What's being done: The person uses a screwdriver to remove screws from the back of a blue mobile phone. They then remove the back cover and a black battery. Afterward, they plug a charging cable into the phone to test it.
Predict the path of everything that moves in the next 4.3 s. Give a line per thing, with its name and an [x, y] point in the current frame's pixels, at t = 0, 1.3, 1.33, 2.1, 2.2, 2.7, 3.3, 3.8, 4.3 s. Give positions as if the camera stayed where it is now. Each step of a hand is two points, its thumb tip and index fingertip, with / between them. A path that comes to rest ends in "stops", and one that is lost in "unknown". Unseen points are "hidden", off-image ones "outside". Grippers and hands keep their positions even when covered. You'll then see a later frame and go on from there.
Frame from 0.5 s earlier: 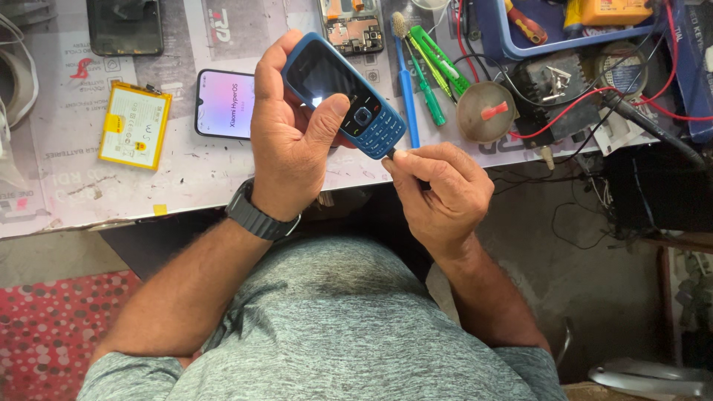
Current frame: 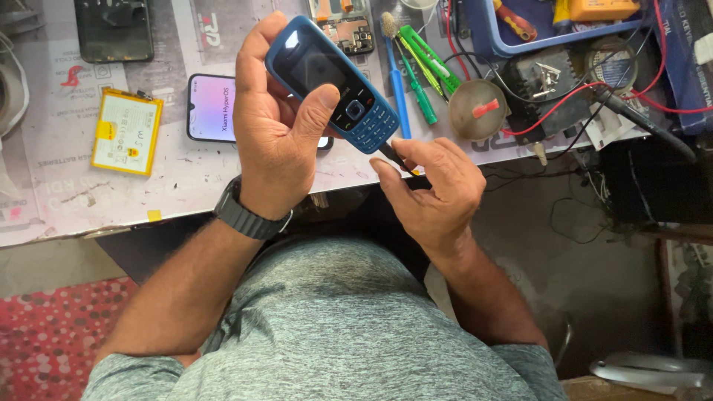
blue keypad mobile phone: [332, 85] [542, 107] [540, 107] [460, 83] [459, 82] [449, 78] [453, 71] [445, 71] [452, 71]
black charging cable: [396, 158] [476, 174] [474, 174] [409, 159] [408, 158] [405, 153] [410, 146] stops
left hand: [333, 91]/[285, 29] [270, 163]/[251, 147] [260, 161]/[241, 147] [250, 160]/[233, 147] [251, 161]/[234, 148] [249, 160]/[231, 147] [248, 159]/[231, 150] [243, 168]/[224, 156] [245, 162]/[228, 153]
right hand: [376, 158]/[398, 141] [491, 153]/[529, 115] [490, 152]/[527, 114] [422, 142]/[448, 93] [422, 140]/[449, 90] [417, 135]/[441, 89] [420, 128]/[446, 78] stops

